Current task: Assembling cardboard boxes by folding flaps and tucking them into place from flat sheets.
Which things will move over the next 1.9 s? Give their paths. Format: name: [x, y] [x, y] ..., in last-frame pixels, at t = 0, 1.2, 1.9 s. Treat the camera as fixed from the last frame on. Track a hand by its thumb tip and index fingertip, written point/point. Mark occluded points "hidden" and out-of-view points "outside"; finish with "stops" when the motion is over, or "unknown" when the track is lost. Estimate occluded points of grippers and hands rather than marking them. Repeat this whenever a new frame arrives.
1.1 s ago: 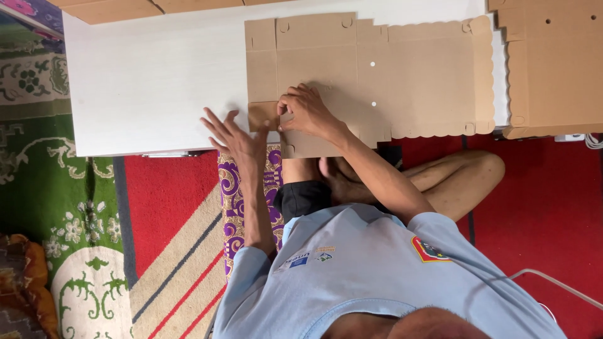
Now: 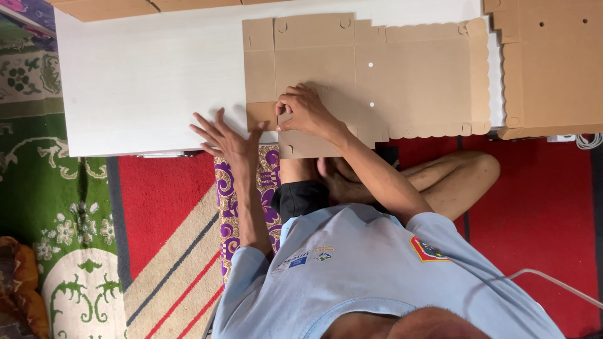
left hand: [258, 127]/[223, 108] [260, 124]/[228, 99] [265, 124]/[233, 99]
right hand: [280, 128]/[283, 117] [279, 128]/[272, 107] [279, 128]/[271, 105]

